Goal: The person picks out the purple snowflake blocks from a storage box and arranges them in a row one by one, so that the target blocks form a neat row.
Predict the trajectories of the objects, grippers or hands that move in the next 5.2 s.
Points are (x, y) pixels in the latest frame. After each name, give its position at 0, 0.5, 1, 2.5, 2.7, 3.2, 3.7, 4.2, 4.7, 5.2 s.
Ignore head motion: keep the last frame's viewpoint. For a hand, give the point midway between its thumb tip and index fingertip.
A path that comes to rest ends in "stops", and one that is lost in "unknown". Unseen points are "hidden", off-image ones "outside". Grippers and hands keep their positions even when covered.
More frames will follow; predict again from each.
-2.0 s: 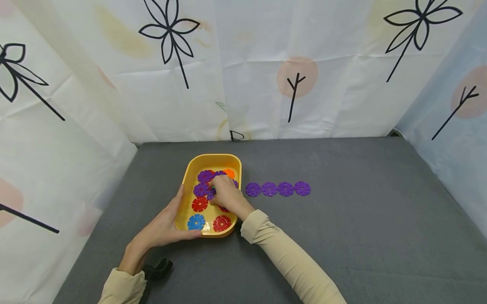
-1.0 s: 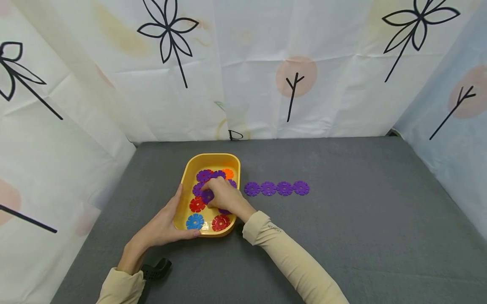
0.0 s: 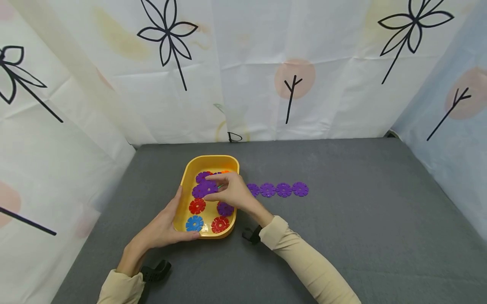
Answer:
purple snowflake block: (209, 189) (242, 185) (288, 185) (316, 187) stops
purple snowflake block: (225, 208) (225, 208) (225, 208) (225, 208) (225, 208) (225, 208) (225, 208) (220, 208) (214, 207) (210, 207)
right hand: (202, 190) (236, 187) (284, 185) (312, 186) (310, 185) (278, 179) (221, 193) (196, 207) (191, 211) (201, 207)

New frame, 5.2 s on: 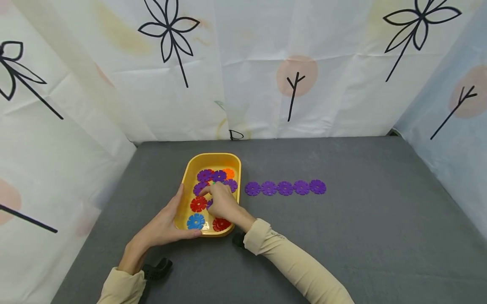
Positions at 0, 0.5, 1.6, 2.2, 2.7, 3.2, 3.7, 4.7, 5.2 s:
purple snowflake block: (211, 205) (209, 210) (202, 206) (199, 209) (197, 205) (200, 194) (232, 190) (331, 183) (338, 184)
right hand: (202, 206) (201, 212) (198, 210) (195, 213) (191, 206) (194, 194) (227, 193) (327, 183) (335, 185)

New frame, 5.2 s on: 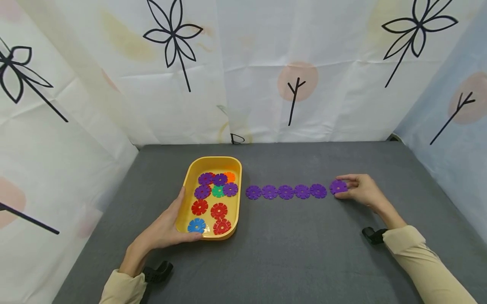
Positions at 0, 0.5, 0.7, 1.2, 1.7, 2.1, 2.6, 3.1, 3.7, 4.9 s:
purple snowflake block: (231, 189) (231, 189) (231, 189) (231, 189) (231, 189) (231, 189) hidden hidden (215, 191) (209, 202)
right hand: (336, 189) (335, 190) (336, 190) (334, 190) (308, 178) (256, 175) (212, 184) (207, 188) (209, 193) (205, 206)

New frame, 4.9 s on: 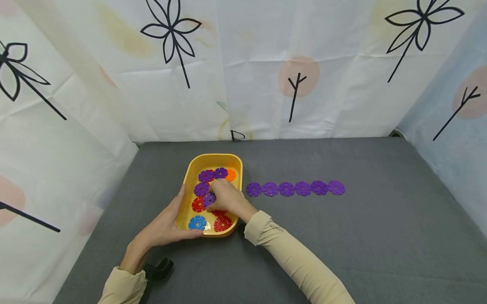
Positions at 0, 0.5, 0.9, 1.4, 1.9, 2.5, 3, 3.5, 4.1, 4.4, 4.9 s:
purple snowflake block: (209, 199) (209, 198) (209, 200) (207, 197) (215, 190) (262, 183) (312, 180) (353, 184) stops
right hand: (205, 203) (204, 200) (203, 203) (200, 199) (209, 191) (257, 182) (308, 178) (349, 183) (353, 184) (352, 185) (349, 182)

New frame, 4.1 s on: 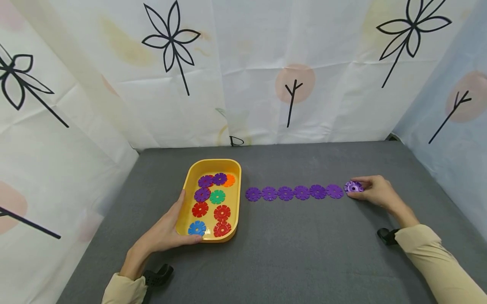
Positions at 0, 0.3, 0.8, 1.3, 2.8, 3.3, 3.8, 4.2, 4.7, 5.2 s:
right hand: (351, 187) (350, 188) (347, 185) (303, 175) (198, 194) (198, 204) (202, 211) (201, 207) stops

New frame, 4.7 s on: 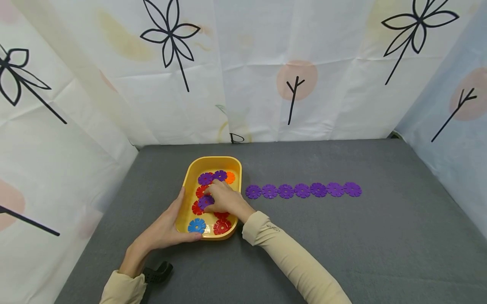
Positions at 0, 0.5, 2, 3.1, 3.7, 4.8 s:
purple snowflake block: (205, 202) (206, 200) (205, 200) (202, 193) (236, 183) (354, 177)
right hand: (202, 205) (203, 203) (200, 203) (197, 194) (231, 183) (352, 176)

